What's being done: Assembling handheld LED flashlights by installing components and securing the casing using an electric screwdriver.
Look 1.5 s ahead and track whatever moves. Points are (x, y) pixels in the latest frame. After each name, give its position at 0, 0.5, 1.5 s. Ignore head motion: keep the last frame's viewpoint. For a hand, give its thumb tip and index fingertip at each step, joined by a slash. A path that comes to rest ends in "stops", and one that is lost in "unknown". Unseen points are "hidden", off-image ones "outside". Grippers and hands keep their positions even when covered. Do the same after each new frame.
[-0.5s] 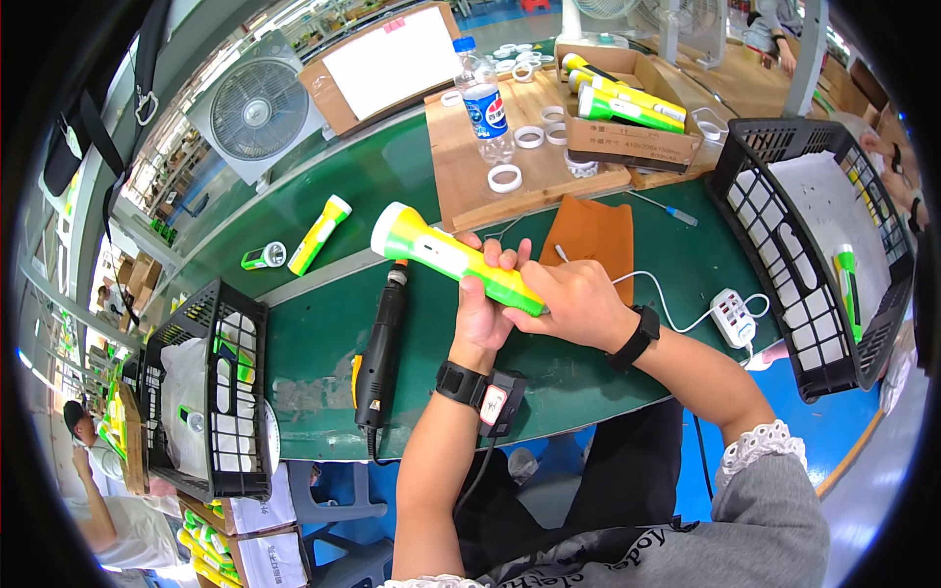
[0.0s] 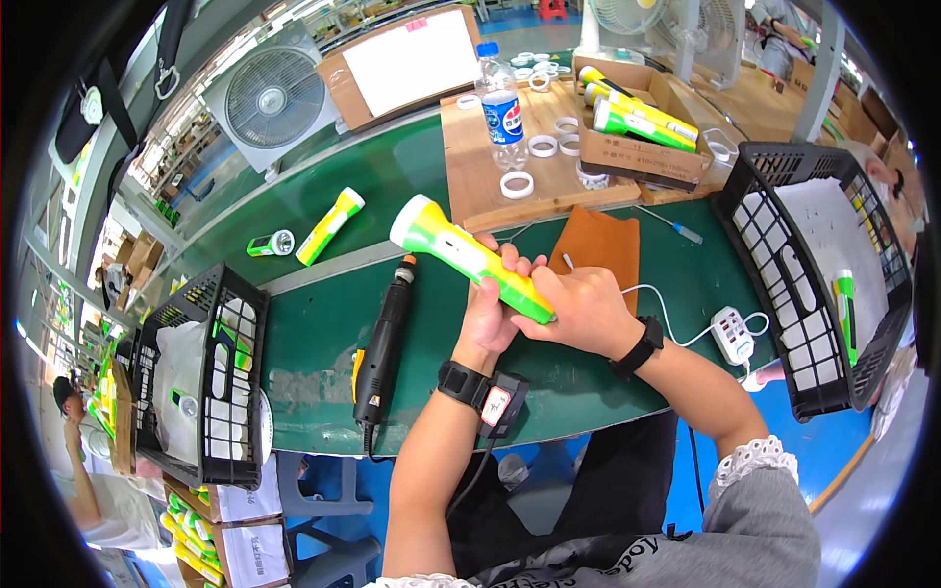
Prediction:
green and yellow flashlight: (472, 260) (510, 226) (333, 392)
left hand: (483, 287)/(495, 243) (504, 244)/(501, 204) (331, 402)/(335, 372)
right hand: (521, 318)/(538, 284) (551, 283)/(551, 236) (418, 329)/(370, 326)

